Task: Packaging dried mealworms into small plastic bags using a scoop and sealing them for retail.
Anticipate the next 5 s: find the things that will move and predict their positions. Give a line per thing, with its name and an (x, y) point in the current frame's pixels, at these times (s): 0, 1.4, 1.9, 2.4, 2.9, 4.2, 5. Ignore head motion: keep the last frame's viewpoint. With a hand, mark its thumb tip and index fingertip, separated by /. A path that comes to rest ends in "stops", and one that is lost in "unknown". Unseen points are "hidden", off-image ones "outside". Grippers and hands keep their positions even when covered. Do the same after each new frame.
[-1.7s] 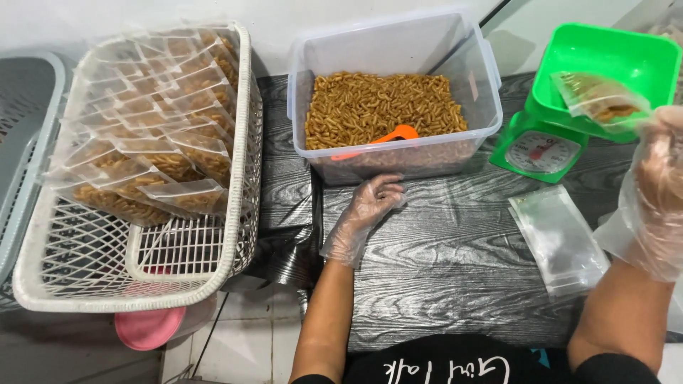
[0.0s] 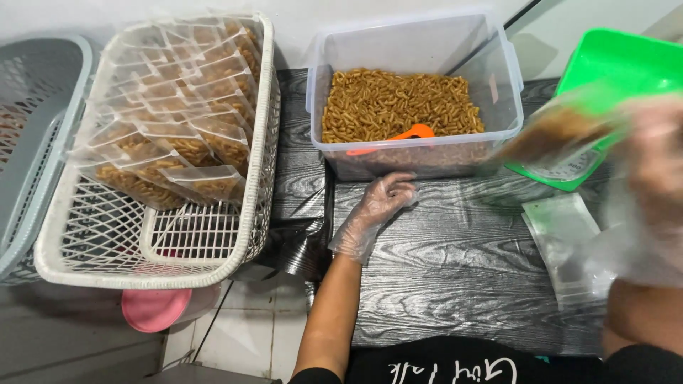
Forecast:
left hand: (414, 196)/(414, 175) (413, 197)/(411, 191) (404, 198)/(412, 196) (396, 187)/(404, 183) (401, 188)/(405, 191) (402, 190)/(405, 187) (402, 188)/(403, 185)

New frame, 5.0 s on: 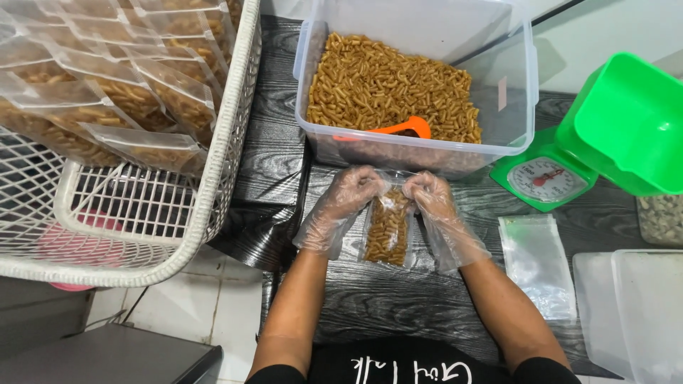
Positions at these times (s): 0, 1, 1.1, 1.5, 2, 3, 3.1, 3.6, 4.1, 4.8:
clear bag filled with mealworms: (387, 222) (389, 226) (389, 228) (389, 233) (389, 237) (389, 237) (389, 237) (388, 227) (389, 226) (365, 236)
left hand: (388, 187)/(389, 183) (387, 186)/(388, 187) (387, 187)/(388, 188) (392, 198)/(390, 196) (392, 204)/(390, 200) (395, 202)/(395, 201) (393, 200)/(393, 199) (390, 190)/(394, 186) (384, 183)/(387, 188) (381, 181)/(386, 170)
right hand: (407, 190)/(408, 188) (406, 192)/(406, 187) (404, 193)/(405, 187) (403, 197)/(401, 193) (403, 202)/(401, 196) (402, 199)/(401, 192) (400, 198)/(400, 191) (407, 192)/(407, 190) (409, 186)/(407, 185) (406, 204)/(387, 199)

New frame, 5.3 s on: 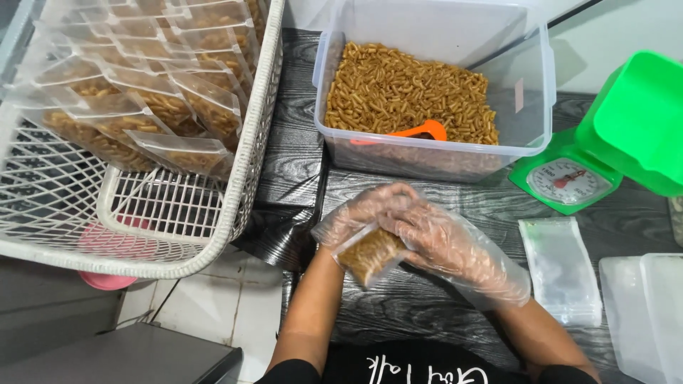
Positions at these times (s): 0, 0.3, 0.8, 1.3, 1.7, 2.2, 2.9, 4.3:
clear bag filled with mealworms: (374, 251) (400, 195) (400, 204) (404, 237) (404, 238) (398, 244) (385, 232) (391, 237)
left hand: (419, 224)/(426, 198) (403, 191)/(416, 193) (345, 161)/(392, 166) (407, 221)/(411, 193) (411, 214)/(409, 198) (409, 207)/(409, 204) (412, 205)/(426, 196) (413, 230)/(423, 197)
right hand: (403, 253)/(379, 219) (409, 215)/(413, 202) (422, 205)/(420, 192) (417, 204)/(420, 181) (419, 207)/(420, 196) (416, 202)/(417, 206) (415, 211)/(417, 207) (418, 201)/(419, 200)

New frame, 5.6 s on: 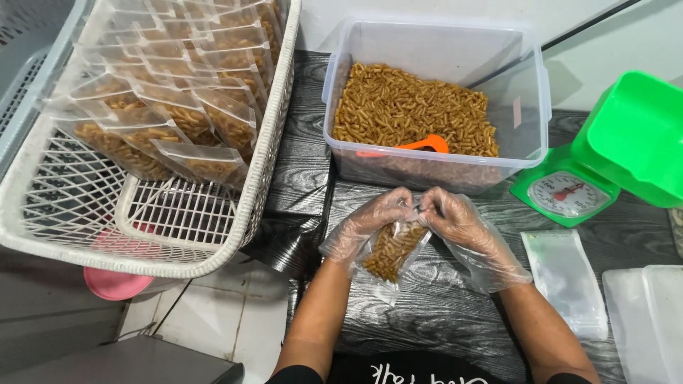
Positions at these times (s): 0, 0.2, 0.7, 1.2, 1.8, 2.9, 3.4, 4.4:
clear bag filled with mealworms: (394, 246) (394, 247) (395, 244) (395, 245) (392, 235) (385, 237) (405, 232) hidden
left hand: (414, 218)/(415, 208) (415, 217)/(413, 210) (419, 215)/(422, 207) (419, 215)/(412, 211) (408, 199)/(399, 202) (404, 192)/(403, 189) (390, 188)/(413, 196) (26, 216)/(12, 206)
right hand: (422, 217)/(424, 206) (422, 212)/(427, 205) (422, 212)/(425, 202) (418, 210)/(420, 204) (397, 238)/(404, 223) (390, 278)/(405, 272) (431, 253)/(429, 250) unknown

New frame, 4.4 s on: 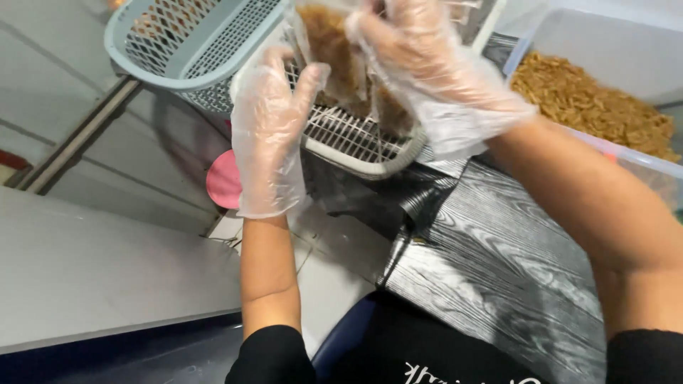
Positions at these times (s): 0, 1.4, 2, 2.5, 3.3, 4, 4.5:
clear bag filled with mealworms: hidden (316, 71) (329, 76) (362, 84) stops
empty clear plastic bag: outside outside outside outside outside (615, 267) (555, 257)
left hand: (323, 68)/(300, 65) (330, 132)/(342, 110) (331, 131)/(334, 116) (344, 119)/(324, 121) (448, 172)/(426, 132) (589, 237)/(586, 211) (558, 309)/(610, 248)

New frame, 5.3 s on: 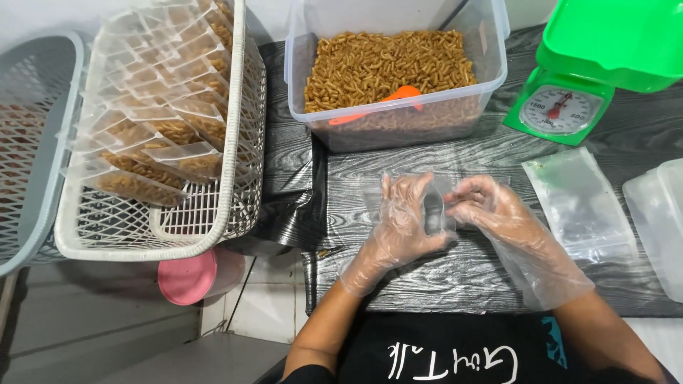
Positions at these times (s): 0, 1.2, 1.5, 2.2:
right hand: (456, 218)/(456, 192) (439, 217)/(441, 194) (438, 213)/(438, 200) (439, 210)/(432, 207)

